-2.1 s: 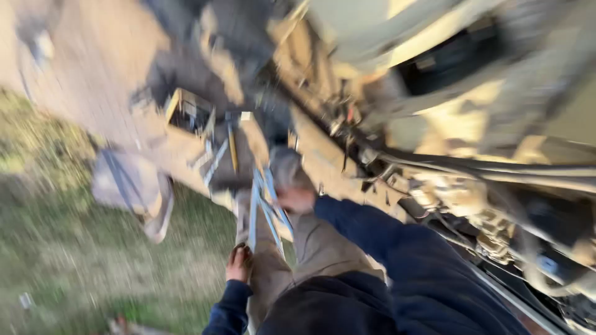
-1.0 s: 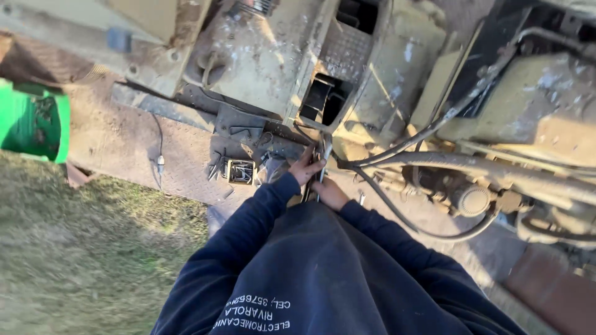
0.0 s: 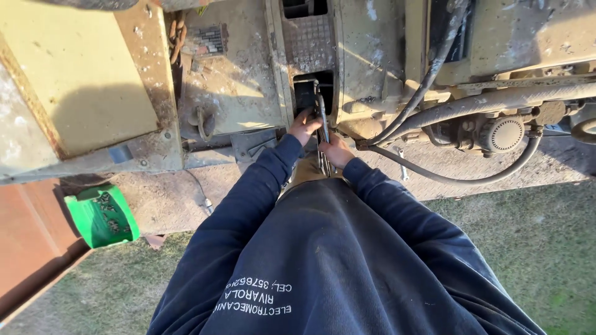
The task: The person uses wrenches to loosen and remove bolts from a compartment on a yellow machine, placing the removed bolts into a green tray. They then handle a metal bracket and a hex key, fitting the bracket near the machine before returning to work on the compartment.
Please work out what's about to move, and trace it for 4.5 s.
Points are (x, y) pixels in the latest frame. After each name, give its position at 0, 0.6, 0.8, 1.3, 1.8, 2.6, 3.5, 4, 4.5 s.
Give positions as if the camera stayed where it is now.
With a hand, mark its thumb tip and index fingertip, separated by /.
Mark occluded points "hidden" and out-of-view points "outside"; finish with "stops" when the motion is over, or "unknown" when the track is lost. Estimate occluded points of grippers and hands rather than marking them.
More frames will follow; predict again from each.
metal locking pliers: (323, 128) (320, 126) (320, 124) (316, 123) (314, 121) (310, 121) (313, 122) (315, 123) (310, 124)
left hand: (321, 120)/(314, 107) (320, 116)/(313, 107) (323, 111)/(310, 91) (326, 103)/(309, 85) (320, 102)/(310, 90) (314, 107)/(309, 93) (317, 105)/(310, 90) (318, 106)/(311, 90) (308, 100)/(310, 85)
right hand: (321, 145)/(323, 134) (315, 141)/(320, 128) (315, 139)/(321, 124) (311, 137)/(317, 123) (309, 138)/(319, 120) (304, 144)/(316, 112) (308, 136)/(311, 132) (309, 128)/(311, 141) (304, 154)/(301, 151)

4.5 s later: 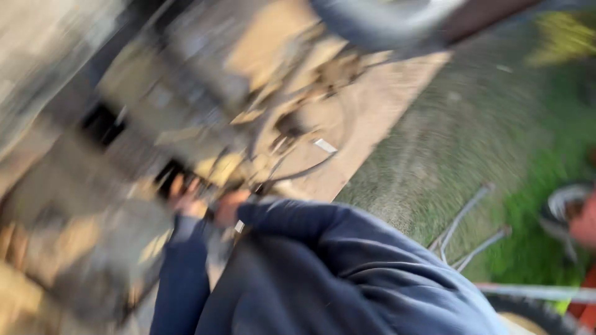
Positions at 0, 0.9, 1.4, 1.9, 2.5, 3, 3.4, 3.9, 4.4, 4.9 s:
metal locking pliers: (210, 197) (201, 198) (218, 197) (229, 196) (245, 192) (248, 194) (250, 195) (239, 211) (201, 198) (193, 196)
left hand: (190, 183)/(183, 171) (182, 172)/(180, 172) (182, 172)/(179, 162) (190, 171)/(181, 160) (180, 170)/(177, 162) (177, 171)/(175, 165) (177, 176)/(174, 171) (178, 170)/(170, 172) (181, 167)/(181, 166) (186, 160)/(184, 159)
right hand: (228, 222)/(224, 221) (213, 216)/(221, 213) (237, 217)/(240, 208) (243, 211)/(241, 201) (260, 206)/(254, 197) (266, 206)/(258, 201) (268, 205)/(258, 197) (258, 213)/(255, 202) (218, 216)/(227, 206) (212, 210)/(223, 204)

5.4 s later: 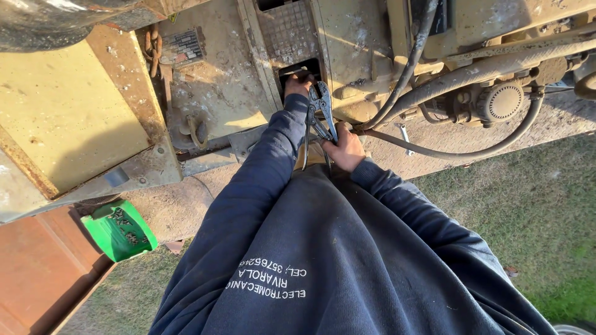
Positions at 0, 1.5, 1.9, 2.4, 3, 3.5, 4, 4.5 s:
left hand: (313, 74)/(309, 70) (304, 78)/(308, 81) (303, 78)/(308, 80) (301, 76)/(304, 80) (304, 77)/(302, 82) stops
right hand: (323, 141)/(337, 135) (323, 135)/(330, 135) (325, 133)/(332, 129) (315, 129)/(323, 132) (313, 134)/(320, 104) stops

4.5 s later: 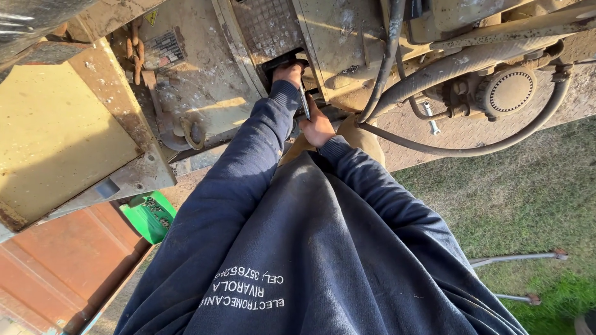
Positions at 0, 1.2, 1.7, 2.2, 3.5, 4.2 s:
metal locking pliers: (304, 100) (307, 96) (316, 92) (314, 95) (318, 112) (323, 112)
left hand: (298, 63)/(297, 69) (316, 140)/(307, 126) (346, 146)/(339, 139) (309, 117)/(305, 102) (324, 77)/(317, 65) (330, 69)/(329, 69)
right hand: (301, 122)/(310, 91) (304, 119)/(309, 122) (302, 112)/(308, 123) (312, 111)/(313, 116) (306, 136)/(314, 136) (306, 129)/(313, 134)

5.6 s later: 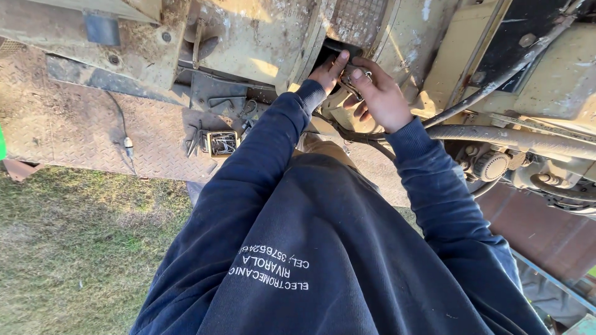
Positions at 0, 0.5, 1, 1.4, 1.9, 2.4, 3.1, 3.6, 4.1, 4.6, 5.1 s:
metal locking pliers: (350, 86) (345, 94) (337, 99) (351, 84) (341, 88) (333, 92) (338, 95) (350, 91) (358, 77) stops
left hand: (345, 52)/(339, 57) (345, 58)/(333, 55) (338, 56)/(337, 54) (340, 65)/(335, 53) (318, 86)/(319, 84) (315, 82)/(319, 78) (327, 91)/(333, 87) (323, 97)/(327, 93) (323, 100)/(327, 96) (337, 102)/(336, 99) (345, 100)/(351, 100)
right hand: (353, 73)/(356, 60) (336, 109)/(352, 76) (330, 119)/(344, 83) (343, 96)/(358, 72) (332, 111)/(346, 83) (326, 110)/(338, 85) (333, 116)/(347, 89) (345, 106)/(358, 78) (352, 91)/(362, 66) (354, 86)/(366, 62) (350, 89)/(364, 59)

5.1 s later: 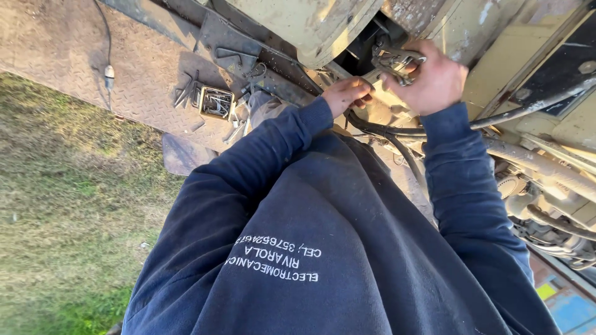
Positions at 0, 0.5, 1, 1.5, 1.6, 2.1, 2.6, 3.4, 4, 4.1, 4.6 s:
metal locking pliers: (395, 61) (396, 63) (398, 61) (398, 56) (399, 54) (390, 68) (392, 114) (434, 205) (443, 207) (442, 206) (437, 206)
left hand: (367, 86)/(372, 89) (387, 97)/(397, 69) (410, 81)/(410, 72) (419, 86)/(415, 86) (420, 90)/(409, 90) (342, 62)/(343, 55) (356, 60)/(352, 50) (354, 25)/(345, 31) (354, 32)/(341, 29) (353, 29)/(341, 29) (356, 33)/(348, 27)
right hand: (385, 73)/(409, 45) (384, 83)/(402, 49) (405, 49)/(406, 46) (411, 46)/(419, 43) (417, 44)/(425, 44) (417, 61)/(424, 63) (419, 126)/(428, 121) (463, 236)/(468, 235) (466, 229)/(470, 229) (463, 228)/(467, 228) (457, 231)/(459, 232)

